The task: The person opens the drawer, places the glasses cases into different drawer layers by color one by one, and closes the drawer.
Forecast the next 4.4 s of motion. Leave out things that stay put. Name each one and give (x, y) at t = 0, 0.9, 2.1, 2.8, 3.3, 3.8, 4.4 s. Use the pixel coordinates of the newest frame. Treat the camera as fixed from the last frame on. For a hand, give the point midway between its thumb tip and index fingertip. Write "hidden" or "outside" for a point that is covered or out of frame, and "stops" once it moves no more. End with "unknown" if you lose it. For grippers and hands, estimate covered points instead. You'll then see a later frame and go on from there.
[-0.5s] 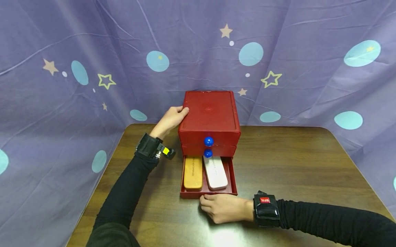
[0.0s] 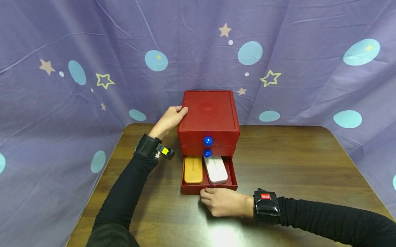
red plastic drawer: (209, 180) (208, 173) (207, 163) stops
right hand: (213, 208) (210, 192) (208, 175) (208, 172) (208, 171) (208, 171) (209, 175)

